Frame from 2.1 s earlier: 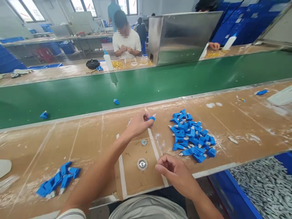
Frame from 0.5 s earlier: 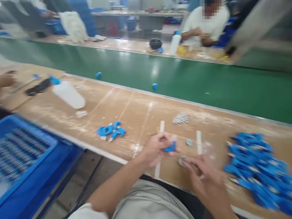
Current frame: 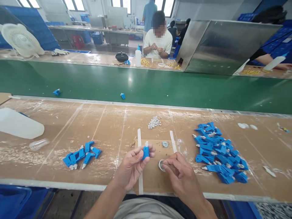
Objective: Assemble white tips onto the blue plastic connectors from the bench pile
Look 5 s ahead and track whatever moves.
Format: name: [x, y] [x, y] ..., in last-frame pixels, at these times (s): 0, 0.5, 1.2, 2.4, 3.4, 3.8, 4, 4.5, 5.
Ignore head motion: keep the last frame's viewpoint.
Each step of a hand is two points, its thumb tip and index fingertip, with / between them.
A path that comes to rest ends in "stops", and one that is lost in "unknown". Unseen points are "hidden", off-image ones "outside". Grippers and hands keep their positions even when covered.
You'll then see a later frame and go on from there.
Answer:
blue plastic connector: [146, 152] [145, 155] [156, 162] [162, 169] [150, 163] [148, 160] [148, 154] [162, 160] [161, 160]
left hand: [146, 153]/[150, 147] [147, 154]/[147, 151] [157, 156]/[160, 161] [161, 158]/[163, 166] [142, 150]/[143, 153] [142, 150]/[143, 151] [143, 146]/[144, 150] [165, 150]/[167, 152] [167, 150]/[168, 151]
right hand: [166, 165]/[163, 167] [165, 164]/[163, 168] [185, 158]/[183, 158] [178, 163]/[177, 163] [162, 124]/[158, 126] [158, 124]/[158, 126] [159, 122]/[161, 126] [175, 149]/[171, 155] [174, 150]/[171, 157]

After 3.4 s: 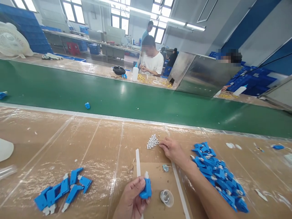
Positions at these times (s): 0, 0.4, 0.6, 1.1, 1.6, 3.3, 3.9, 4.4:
blue plastic connector: [146, 189] [143, 184] [144, 176] [160, 185] [159, 185] [122, 107] stops
blue plastic connector: hidden hidden hidden hidden hidden hidden [160, 169] [162, 183]
left hand: [146, 180]/[147, 183] [146, 179]/[145, 180] [148, 176]/[148, 180] [180, 186]/[179, 186] [180, 184]/[178, 183] [201, 151]/[203, 149] [165, 169]/[159, 165] [165, 179]/[163, 178]
right hand: [163, 144]/[159, 146] [159, 144]/[160, 147] [162, 144]/[163, 148] [192, 185]/[186, 192] [189, 186]/[185, 193] [247, 218]/outside [176, 191]/[172, 190] [175, 198]/[171, 200]

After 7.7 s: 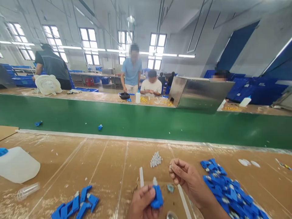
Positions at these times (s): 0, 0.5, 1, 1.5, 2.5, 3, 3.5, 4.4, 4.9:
blue plastic connector: [157, 196] [176, 204] [176, 205] [178, 207] [130, 130] stops
blue plastic connector: hidden hidden hidden hidden hidden hidden [190, 147] [157, 207] [165, 205]
small white tip: [171, 167] [187, 200] [185, 200] hidden hidden hidden hidden hidden hidden
left hand: [156, 188]/[160, 190] [180, 199]/[184, 200] [181, 201]/[184, 198] [183, 199]/[187, 199] [180, 142]/[177, 138] [211, 158]/[206, 153] [196, 148]/[193, 149] [159, 198]/[159, 205] [165, 200]/[165, 204]
right hand: [170, 162]/[169, 169] [191, 201]/[188, 209] [187, 199]/[183, 203] [190, 201]/[195, 210] outside unknown

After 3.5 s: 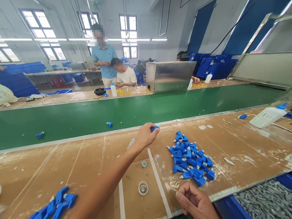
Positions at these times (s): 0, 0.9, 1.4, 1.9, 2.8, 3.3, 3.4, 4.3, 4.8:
blue plastic connector: [155, 128] [126, 185] [131, 181] [143, 189] [139, 189] [124, 188] stops
thin wooden stick: hidden hidden [148, 184] [150, 181] [147, 183] [145, 162] hidden hidden hidden
left hand: [159, 128]/[157, 129] [127, 177]/[129, 183] [130, 178]/[132, 181] [141, 181]/[144, 188] [137, 180]/[140, 187] [123, 181]/[125, 184] stops

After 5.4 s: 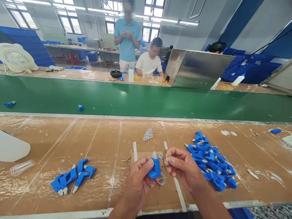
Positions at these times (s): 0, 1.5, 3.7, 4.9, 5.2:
blue plastic connector: [155, 168] [170, 185] [121, 109] stops
blue plastic connector: hidden hidden hidden [184, 167] [143, 152]
small white tip: [167, 159] [176, 178] hidden hidden hidden
left hand: [154, 160]/[157, 167] [170, 172]/[169, 181] [170, 117]/[169, 113] [189, 172]/[181, 159] [146, 154]/[143, 149]
right hand: [169, 158]/[167, 161] [182, 178]/[178, 181] [248, 195]/[244, 207] [194, 179]/[187, 169] [172, 178]/[170, 174]

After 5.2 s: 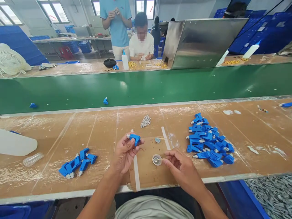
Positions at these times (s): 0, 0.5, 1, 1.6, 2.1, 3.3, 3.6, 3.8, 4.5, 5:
blue plastic connector: [135, 139] [135, 146] [139, 147] [154, 159] [156, 162] [135, 154] [133, 153] [131, 153] [130, 154] [132, 151]
left hand: [136, 140]/[135, 136] [137, 146]/[136, 143] [139, 147]/[139, 142] [153, 154]/[159, 157] [154, 156]/[161, 162] [135, 149]/[138, 149] [131, 150]/[135, 149] [130, 150]/[133, 148] [130, 150]/[134, 149] [130, 147]/[136, 146]
right hand: [165, 159]/[164, 156] [159, 156]/[159, 161] [160, 159]/[157, 162] [174, 150]/[171, 151] [170, 154]/[167, 154] [163, 147]/[164, 142] [151, 126]/[149, 128] [147, 126]/[145, 129] [144, 128]/[144, 132] [144, 131]/[144, 134]

